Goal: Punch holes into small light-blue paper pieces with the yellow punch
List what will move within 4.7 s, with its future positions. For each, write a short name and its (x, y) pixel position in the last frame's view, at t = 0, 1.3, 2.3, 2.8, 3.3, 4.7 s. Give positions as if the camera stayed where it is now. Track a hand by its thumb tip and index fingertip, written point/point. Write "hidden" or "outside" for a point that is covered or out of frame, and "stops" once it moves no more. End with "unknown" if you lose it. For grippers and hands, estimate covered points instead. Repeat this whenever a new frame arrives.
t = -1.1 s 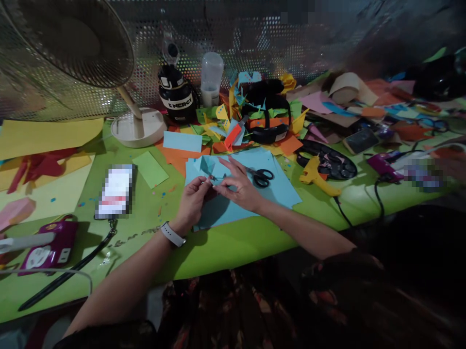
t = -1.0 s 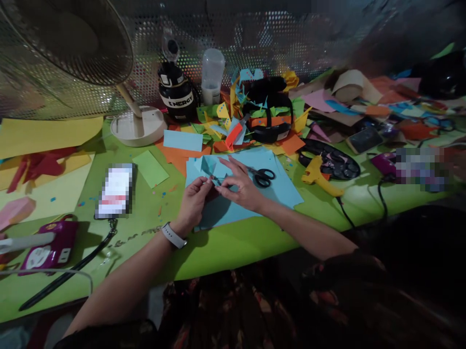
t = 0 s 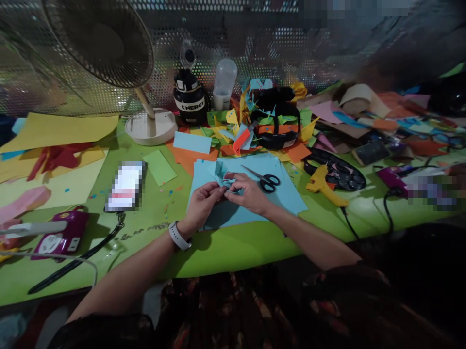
folded light-blue paper piece: (222, 175) (221, 179) (216, 177) (214, 177) (218, 178) (214, 181)
left hand: (226, 190)/(223, 191) (227, 190)/(224, 194) (219, 183)/(217, 185) (216, 181)/(210, 184) (221, 185)/(217, 189) (231, 195)/(227, 203)
right hand: (225, 194)/(229, 198) (226, 196)/(230, 199) (230, 186)/(231, 178) (219, 194)/(224, 201) (222, 193)/(224, 199) (228, 188)/(239, 196)

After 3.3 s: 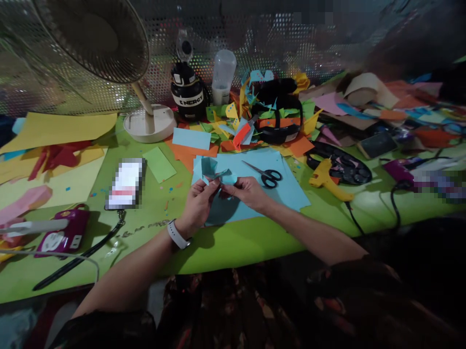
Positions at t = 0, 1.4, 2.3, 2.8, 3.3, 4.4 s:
folded light-blue paper piece: (218, 174) (214, 177) (231, 170) (226, 187) (224, 174) (231, 172)
left hand: (220, 181)/(217, 185) (231, 191)/(227, 199) (224, 191)/(223, 190) (220, 189)/(221, 178) (213, 179)/(212, 171) (193, 164)/(194, 158)
right hand: (221, 189)/(224, 195) (227, 183)/(240, 192) (245, 171)/(241, 182) (231, 190)/(237, 189) (235, 175)/(239, 170) (252, 159)/(247, 158)

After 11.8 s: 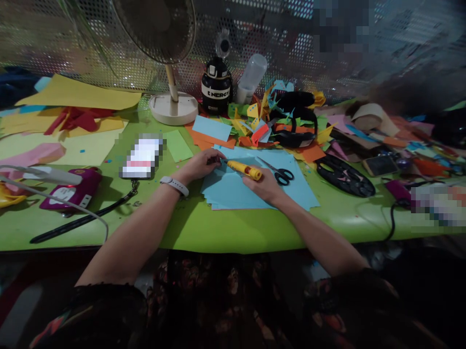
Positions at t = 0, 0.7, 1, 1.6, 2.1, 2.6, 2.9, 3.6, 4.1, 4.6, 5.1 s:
folded light-blue paper piece: (226, 167) (227, 167) (227, 167) (227, 166) (228, 166) (228, 167) (228, 166) (231, 165) (239, 160) stops
yellow glue-gun-shaped punch tool: (246, 170) (246, 170) (245, 170) (245, 171) (245, 170) (245, 171) (245, 171) (251, 169) (319, 170) (332, 182) (336, 182)
left hand: (218, 165)/(225, 160) (218, 165)/(225, 161) (218, 165)/(225, 161) (219, 165)/(225, 161) (219, 166)/(224, 161) (219, 166)/(224, 161) (220, 166)/(223, 161) (220, 165)/(223, 162) (221, 165)/(223, 157) (218, 162)/(221, 159) (205, 138)/(207, 129)
right hand: (244, 178)/(250, 180) (245, 178)/(248, 180) (244, 178)/(250, 180) (244, 180)/(250, 181) (244, 179)/(251, 181) (244, 180)/(251, 181) (245, 180)/(252, 181) (248, 177)/(256, 179) (314, 180)/(318, 172) (338, 193)/(341, 179) (349, 183)/(361, 173)

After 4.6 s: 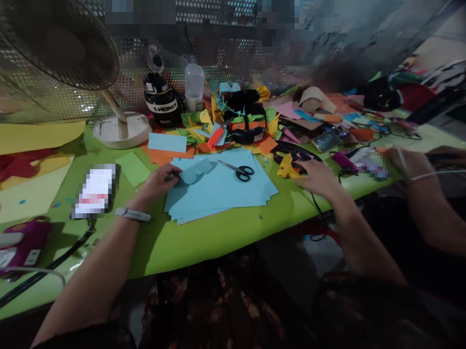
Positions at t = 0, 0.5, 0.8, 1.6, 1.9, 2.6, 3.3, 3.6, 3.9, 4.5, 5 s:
folded light-blue paper piece: (197, 171) (195, 172) (195, 172) (195, 172) (195, 172) (195, 172) (189, 173) (186, 173) (180, 176) (179, 178) (174, 175)
left hand: (178, 177)/(182, 173) (152, 160)/(153, 151) (157, 162)/(158, 155) (157, 163)/(157, 158) (150, 160)/(152, 154) (141, 159)/(144, 151) (174, 182)/(181, 170) (179, 180)/(183, 177) (175, 177)/(177, 179) (174, 177)/(174, 179) (170, 176)/(171, 177)
right hand: (293, 177)/(294, 164) (297, 167)/(306, 156) (292, 171)/(300, 159) (284, 165)/(289, 160) (288, 159)/(290, 149) (164, 200)/(161, 181) (197, 165)/(188, 163) (200, 170)/(188, 166) (193, 178)/(182, 166) (194, 182)/(184, 165) (186, 191)/(176, 180)

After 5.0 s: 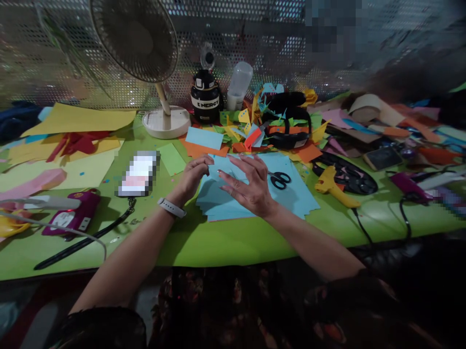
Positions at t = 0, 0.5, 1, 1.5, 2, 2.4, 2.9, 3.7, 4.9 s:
folded light-blue paper piece: (218, 170) (221, 172) (223, 174) (222, 174) (223, 175) (222, 174) (220, 175) (217, 172) (225, 177)
left hand: (208, 170)/(209, 171) (213, 173)/(212, 175) (217, 174)/(217, 176) (218, 174)/(216, 179) (218, 174)/(218, 177) (218, 175)/(218, 178) (216, 173)/(215, 175) (216, 171)/(215, 174) (221, 176)/(221, 181)
right hand: (224, 188)/(217, 175) (224, 187)/(218, 182) (224, 193)/(216, 171) (224, 193)/(215, 173) (227, 192)/(217, 170) (228, 193)/(217, 172) (222, 195)/(218, 171) (225, 198)/(215, 166) (229, 182)/(224, 160)

